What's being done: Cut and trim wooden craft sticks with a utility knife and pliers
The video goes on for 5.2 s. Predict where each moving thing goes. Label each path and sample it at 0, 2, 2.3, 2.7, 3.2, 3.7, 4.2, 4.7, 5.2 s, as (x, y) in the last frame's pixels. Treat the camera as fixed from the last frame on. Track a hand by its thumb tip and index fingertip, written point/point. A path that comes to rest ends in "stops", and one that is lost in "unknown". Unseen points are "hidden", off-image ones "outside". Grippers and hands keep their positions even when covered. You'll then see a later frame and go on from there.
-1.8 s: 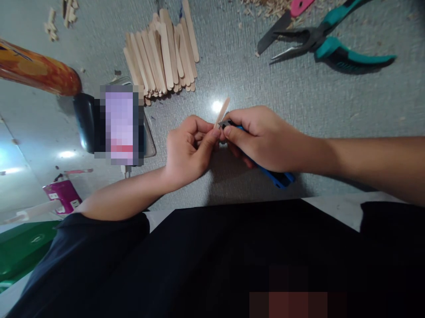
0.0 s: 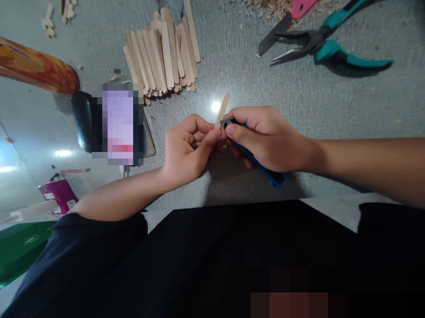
blue utility knife: (252, 156) hidden hidden hidden (264, 107) (251, 117) (247, 122) stops
wooden craft stick: (221, 113) (259, 171) (239, 93) (240, 186) (224, 116) (222, 126) (225, 123) stops
left hand: (227, 128)/(213, 139) (244, 172)/(243, 171) (216, 103)/(218, 107) (227, 183)/(227, 182) (209, 122)/(210, 124) (212, 128)/(206, 133) (214, 129)/(209, 132) (214, 130)/(210, 134) (218, 129)/(211, 135)

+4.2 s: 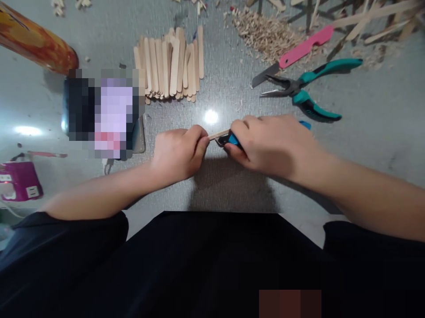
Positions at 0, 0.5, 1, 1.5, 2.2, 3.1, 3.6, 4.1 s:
blue utility knife: (235, 139) (233, 140) (233, 139) (233, 140) (230, 140) (225, 139) (225, 136) (229, 135)
right hand: (228, 144)/(236, 134) (227, 143)/(235, 134) (227, 144)/(234, 134) (227, 143)/(235, 133) (226, 143)/(233, 132) (221, 141)/(229, 132) stops

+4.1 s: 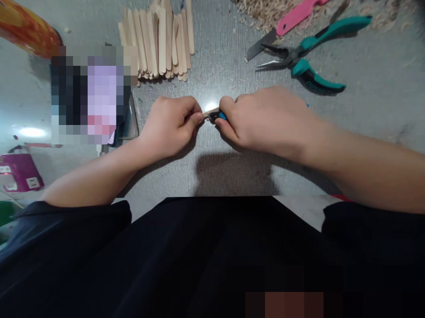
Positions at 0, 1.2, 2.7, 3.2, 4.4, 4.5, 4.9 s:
blue utility knife: (224, 116) (229, 114) (223, 120) (220, 119) (237, 102) (238, 97) (243, 113)
wooden craft stick: (209, 113) (210, 113) (210, 114) (209, 111) (211, 123) (213, 124) (217, 125)
left hand: (199, 117)/(195, 126) (202, 115)/(199, 124) (200, 125)/(198, 126) (199, 122)/(199, 125) (204, 130)/(198, 137) (207, 134)/(199, 141) (199, 138)/(207, 140)
right hand: (217, 121)/(224, 115) (214, 118)/(226, 122) (214, 126)/(223, 114) (202, 122)/(218, 116) (221, 106)/(230, 108) (223, 101)/(233, 110) (222, 86)/(231, 103)

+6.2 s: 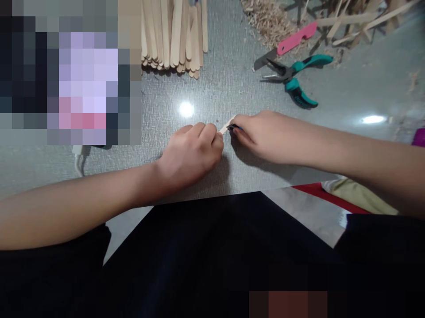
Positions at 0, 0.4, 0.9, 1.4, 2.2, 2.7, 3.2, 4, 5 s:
blue utility knife: (239, 129) (236, 128) (233, 130) (267, 143) (238, 133) (236, 132) (246, 135) (270, 141) (282, 115)
wooden craft stick: (225, 128) (223, 130) (225, 127) (226, 130) (227, 128) (227, 129) (228, 126) (222, 118) (226, 114)
left hand: (213, 140)/(210, 145) (210, 138)/(209, 149) (210, 139)/(214, 152) (211, 137)/(212, 150) (212, 138)/(211, 150) (212, 138)/(212, 150) (209, 139)/(215, 152) (204, 131)/(204, 137) (209, 113)/(204, 122)
right hand: (233, 130)/(236, 139) (235, 131)/(237, 139) (242, 140)/(239, 143) (237, 133)/(236, 143) (235, 137)/(235, 143) (236, 138)/(236, 143) unknown

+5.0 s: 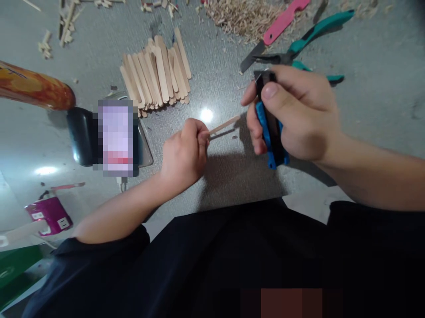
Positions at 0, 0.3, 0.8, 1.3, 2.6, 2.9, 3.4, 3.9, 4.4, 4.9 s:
blue utility knife: (270, 122) (247, 154) (247, 158) (251, 164) (254, 158) (254, 134) (250, 147) (251, 145) (247, 145) (242, 148)
wooden craft stick: (222, 125) (222, 121) (218, 122) (218, 123) (219, 123) (208, 121) (212, 124) (216, 127) (221, 127) (221, 129)
left hand: (205, 131)/(205, 138) (211, 131)/(213, 129) (217, 135)/(215, 142) (220, 136)/(213, 145) (214, 132)/(208, 150) (216, 140)/(202, 159) (225, 141)/(211, 166) (226, 141)/(209, 166) (232, 149)/(223, 168) (231, 151)/(220, 167)
right hand: (250, 89)/(246, 108) (220, 135)/(223, 142) (216, 138)/(223, 145) (215, 139)/(225, 148) (219, 141)/(220, 142) (229, 140)/(222, 132) (224, 153)/(214, 141) (224, 152)/(221, 150) (222, 144)/(227, 152) (217, 151)/(232, 158)

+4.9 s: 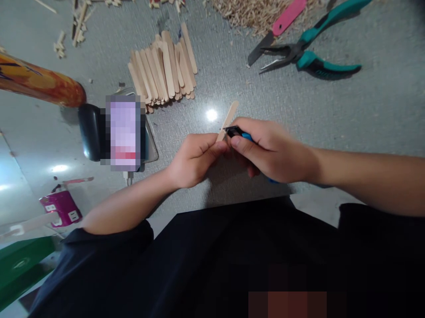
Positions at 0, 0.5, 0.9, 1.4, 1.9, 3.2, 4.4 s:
blue utility knife: (248, 141) (248, 155) (251, 154) (249, 151) (249, 155) (251, 146) (247, 134)
wooden craft stick: (227, 122) (223, 120) (227, 117) (226, 118) (227, 116) (215, 104) (221, 115)
left hand: (237, 143)/(225, 162) (240, 142)/(221, 163) (238, 144)/(221, 162) (238, 142)/(224, 160) (238, 139)/(223, 159) (222, 125)/(212, 136) (221, 129)/(222, 143)
right hand: (222, 145)/(238, 152) (213, 141)/(233, 149) (220, 138)/(232, 149) (222, 138)/(234, 149) (221, 135)/(233, 147) (225, 126)/(234, 137) (226, 141)/(230, 139)

